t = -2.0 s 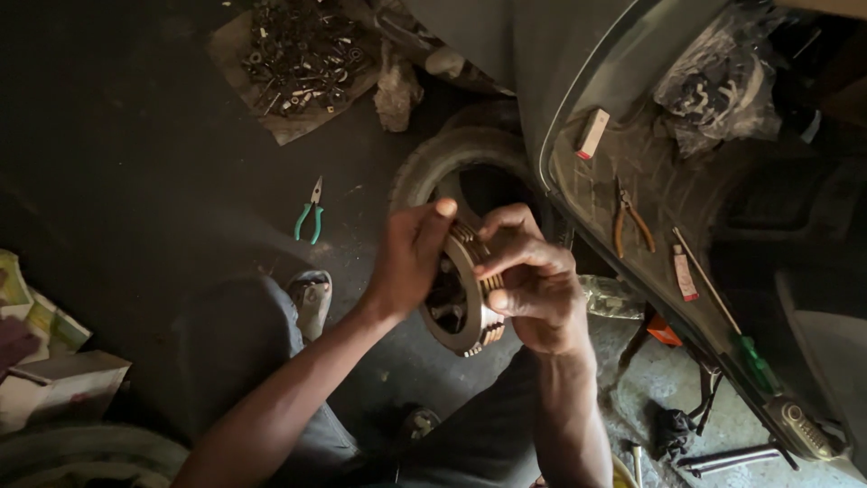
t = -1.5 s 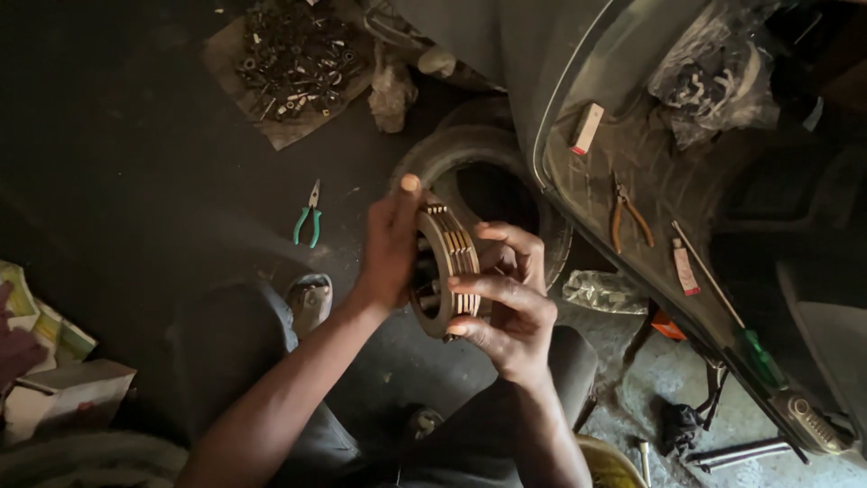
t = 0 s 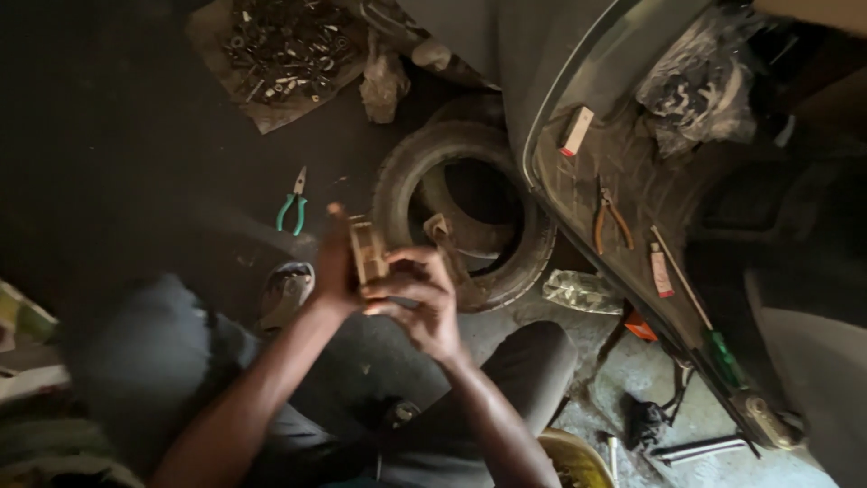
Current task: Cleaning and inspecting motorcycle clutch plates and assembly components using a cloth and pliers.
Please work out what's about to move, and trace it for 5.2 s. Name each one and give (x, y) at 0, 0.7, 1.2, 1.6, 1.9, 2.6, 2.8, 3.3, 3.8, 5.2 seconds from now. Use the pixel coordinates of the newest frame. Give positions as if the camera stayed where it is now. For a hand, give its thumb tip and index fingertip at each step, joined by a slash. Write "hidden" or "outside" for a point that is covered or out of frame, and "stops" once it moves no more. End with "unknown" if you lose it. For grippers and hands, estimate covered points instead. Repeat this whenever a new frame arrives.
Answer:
round metal clutch plate assembly: (366, 258) (362, 264) (360, 285) (389, 266) (426, 229) (419, 187) (430, 191) (418, 183) (419, 190) (427, 198)
left hand: (329, 213)/(366, 236) (328, 222)/(358, 237) (321, 238)/(371, 235) (340, 224)/(403, 212) (392, 183)/(445, 186) (400, 148)/(445, 163) (406, 159)/(446, 161) (394, 151)/(437, 154) (393, 160)/(435, 159) (409, 172)/(443, 173)
right hand: (370, 315)/(371, 295) (360, 308)/(376, 270) (356, 339)/(381, 273) (415, 293)/(422, 245) (402, 271)/(441, 211) (387, 218)/(435, 158) (414, 217)/(448, 160) (589, 233)/(608, 203) (634, 214)/(646, 188) (401, 235)/(442, 164)

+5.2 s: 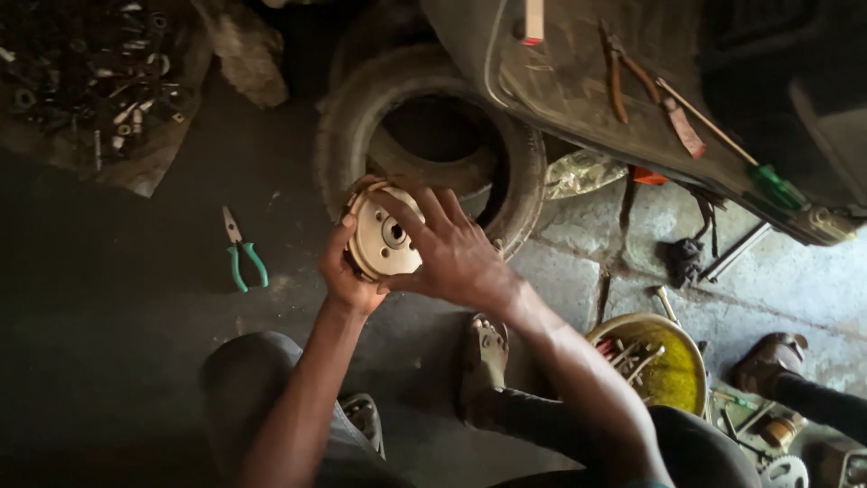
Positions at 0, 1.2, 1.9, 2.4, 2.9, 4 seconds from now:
round metal clutch plate assembly: (386, 232) (441, 231) (504, 196) (576, 79) (572, 88) (581, 90)
orange-handled pliers: (622, 68) (631, 70) (663, 3) stops
left hand: (347, 217)/(380, 181) (406, 216)/(439, 182) (483, 189)/(490, 145) (578, 136)/(605, 59) (577, 130)/(587, 55) (532, 90)/(549, 58)
right hand: (387, 289)/(379, 190) (603, 108)/(621, 68) (625, 113)/(627, 95) (608, 124)/(620, 90) (620, 119)/(627, 96) (650, 146)/(646, 128)

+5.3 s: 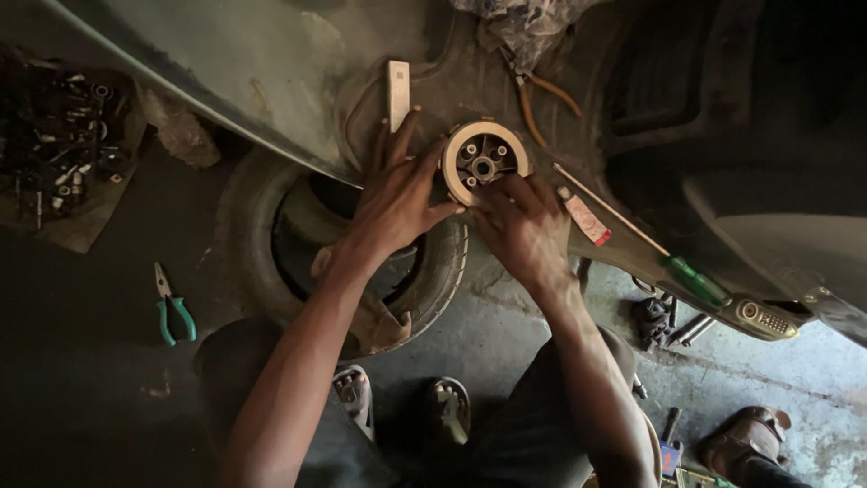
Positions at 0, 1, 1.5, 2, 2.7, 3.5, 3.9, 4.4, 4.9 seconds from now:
left hand: (456, 210)/(444, 132) (460, 210)/(443, 128) (459, 210)/(442, 138) (461, 211)/(444, 138) (461, 210)/(446, 143) (469, 212)/(452, 126) (461, 208)/(467, 135) (461, 208)/(469, 154) (470, 216)/(472, 162)
right hand: (478, 210)/(482, 192) (468, 208)/(489, 120) (467, 213)/(484, 125) (472, 216)/(479, 114) (481, 213)/(499, 107) (477, 213)/(491, 115) (476, 223)/(488, 181) (484, 228)/(483, 188) (476, 217)/(493, 190)

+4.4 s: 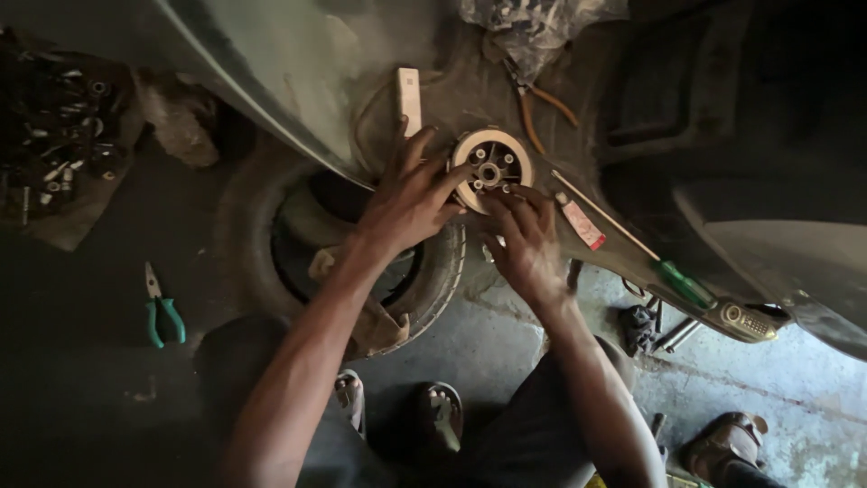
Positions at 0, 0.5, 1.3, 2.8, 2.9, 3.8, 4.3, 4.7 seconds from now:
left hand: (461, 215)/(471, 164) (470, 223)/(474, 171) (480, 185)/(463, 127) (458, 220)/(449, 144) (457, 214)/(450, 148) (453, 209)/(449, 155) (457, 210)/(448, 156) (460, 208)/(451, 154)
right hand: (483, 235)/(484, 197) (476, 224)/(494, 199) (529, 179)/(535, 160) (493, 199)/(517, 154) (471, 214)/(493, 147) (467, 215)/(483, 136) (591, 164)/(599, 140) (601, 223)/(591, 207)

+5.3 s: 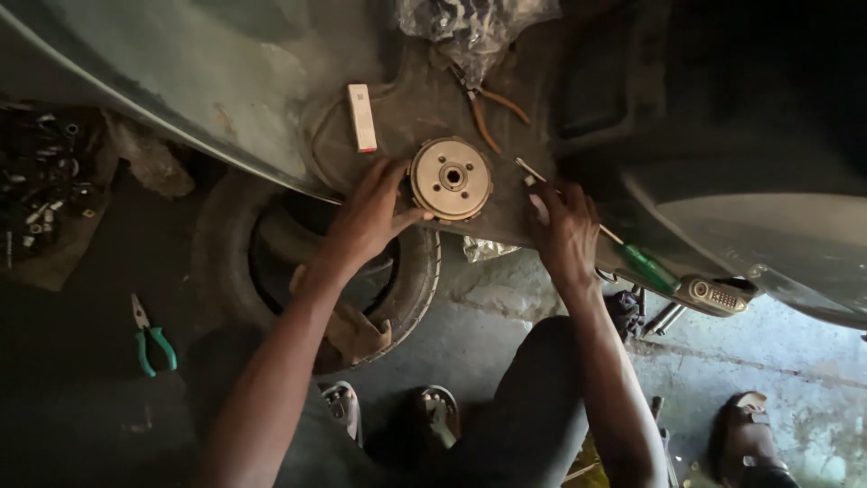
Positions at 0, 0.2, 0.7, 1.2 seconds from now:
small red and white tube: (539, 206) (547, 185) (546, 132) (545, 88)
left hand: (427, 213)/(411, 159) (435, 202)/(410, 163) (442, 187)/(413, 157) (439, 215)/(433, 162)
right hand: (533, 210)/(536, 188) (536, 188)/(541, 166) (511, 61)/(509, 45) (459, 212)/(467, 159)

